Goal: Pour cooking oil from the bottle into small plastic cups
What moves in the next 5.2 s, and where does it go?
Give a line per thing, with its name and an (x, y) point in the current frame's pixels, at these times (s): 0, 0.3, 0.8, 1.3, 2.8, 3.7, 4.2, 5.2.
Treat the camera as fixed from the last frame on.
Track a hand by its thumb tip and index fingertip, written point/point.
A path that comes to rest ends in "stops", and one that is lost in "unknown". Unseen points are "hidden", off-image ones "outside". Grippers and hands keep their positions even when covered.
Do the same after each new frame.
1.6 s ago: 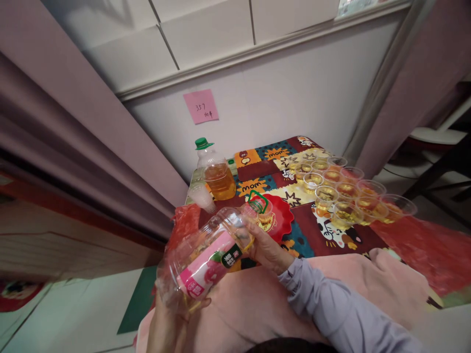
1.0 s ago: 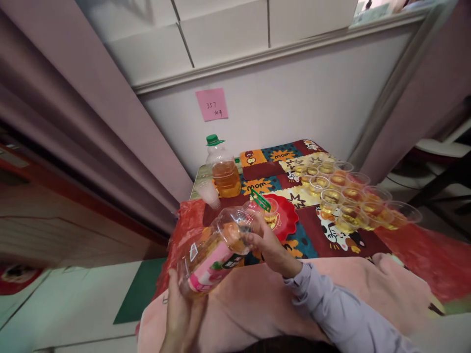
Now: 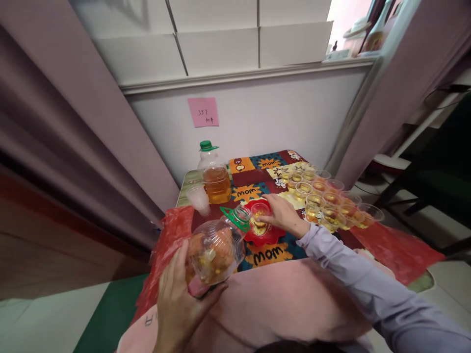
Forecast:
open oil bottle with pink label: (215, 250) (215, 250) (212, 249) (208, 249) (209, 248) (212, 255) (209, 262) (203, 258)
small clear plastic cup: (259, 220) (258, 220) (303, 215) (390, 233) (373, 230) (356, 229) stops
small clear plastic cup: hidden hidden hidden hidden hidden hidden (193, 199) (219, 178)
left hand: (221, 278)/(184, 242) (221, 277)/(182, 243) (218, 274)/(179, 240) (215, 274)/(174, 240) (214, 273)/(176, 239) (220, 283)/(179, 249) (217, 294)/(171, 259) (212, 289)/(166, 255)
right hand: (258, 218)/(260, 197) (255, 218)/(258, 201) (301, 214)/(306, 191) (377, 225)/(401, 214) (363, 225)/(378, 217) (329, 210)/(330, 204) (203, 202)/(198, 197) (230, 184)/(227, 186)

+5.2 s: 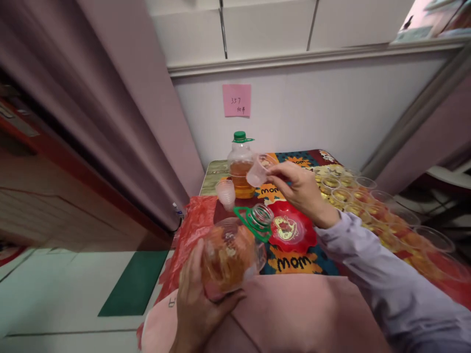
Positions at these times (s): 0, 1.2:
open oil bottle with pink label: (231, 253) (257, 246)
small clear plastic cup: (258, 172) (300, 224)
left hand: (238, 286)/(197, 245) (266, 280)/(232, 234)
right hand: (267, 180)/(263, 181) (280, 251)/(266, 224)

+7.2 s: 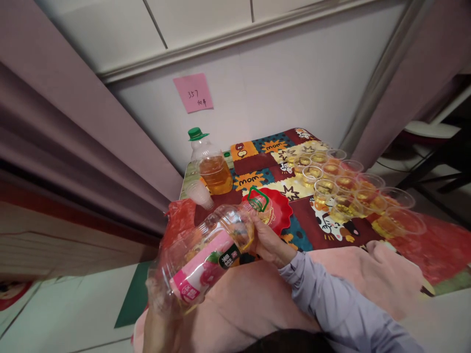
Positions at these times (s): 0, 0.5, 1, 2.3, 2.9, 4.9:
open oil bottle with pink label: (206, 257) (206, 257) (209, 255) (217, 253) (208, 250) hidden
small clear plastic cup: (263, 211) (263, 211) (263, 211) (263, 211) (265, 206) (275, 162)
right hand: (247, 208)/(234, 217) (246, 208)/(233, 219) (244, 212)/(235, 214) (259, 206)/(261, 194) (260, 205)/(265, 186) (268, 164)/(274, 154)

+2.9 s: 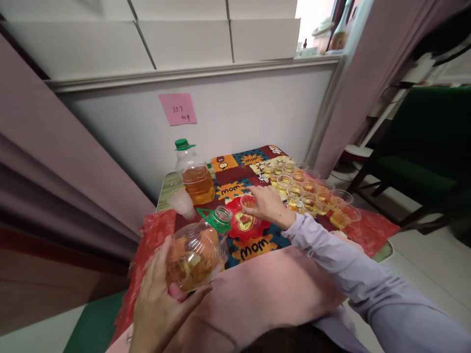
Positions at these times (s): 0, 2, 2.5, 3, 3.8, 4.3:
open oil bottle with pink label: (197, 254) hidden (200, 262) (200, 264) (195, 261) (194, 249)
small clear plastic cup: (248, 211) (254, 174) stops
small clear plastic cup: hidden hidden (178, 205) (181, 204) (180, 178) (242, 217)
right hand: (244, 210)/(247, 193) (249, 175)/(254, 167) (184, 207)/(176, 200) (183, 207)/(184, 210) (188, 182)/(189, 186) (245, 216)/(246, 222)

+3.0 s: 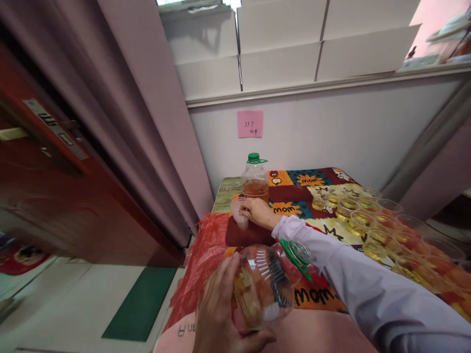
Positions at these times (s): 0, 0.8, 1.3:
open oil bottle with pink label: (261, 284) (262, 283) (256, 264)
small clear plastic cup: (240, 209) (253, 187) (303, 243)
left hand: (263, 328)/(231, 261) (270, 329)/(234, 259) (261, 292)/(231, 237)
right hand: (241, 212)/(241, 215) (260, 192)/(259, 197) (306, 244)/(307, 251)

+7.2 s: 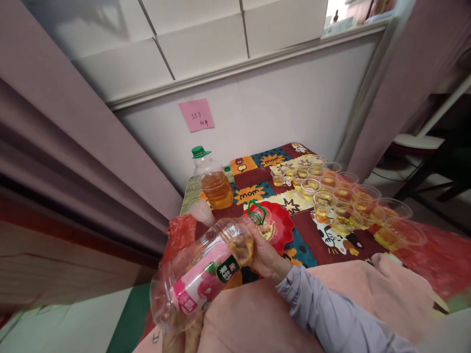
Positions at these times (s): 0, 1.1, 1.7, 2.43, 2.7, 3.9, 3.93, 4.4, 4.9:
open oil bottle with pink label: (205, 273) (204, 272) (205, 272) (206, 273) (215, 270) (206, 274) (206, 274) (209, 273) (211, 272)
small clear plastic cup: (264, 226) (264, 226) (264, 226) (264, 226) (264, 226) (261, 226) (261, 227) (261, 225) (285, 180)
right hand: (247, 222)/(232, 233) (245, 221)/(232, 233) (246, 221)/(233, 234) (245, 222)/(234, 230) (240, 229)/(235, 226) (257, 224)/(259, 203) (257, 224)/(259, 203) (257, 220)/(259, 201) (279, 182)/(281, 168)

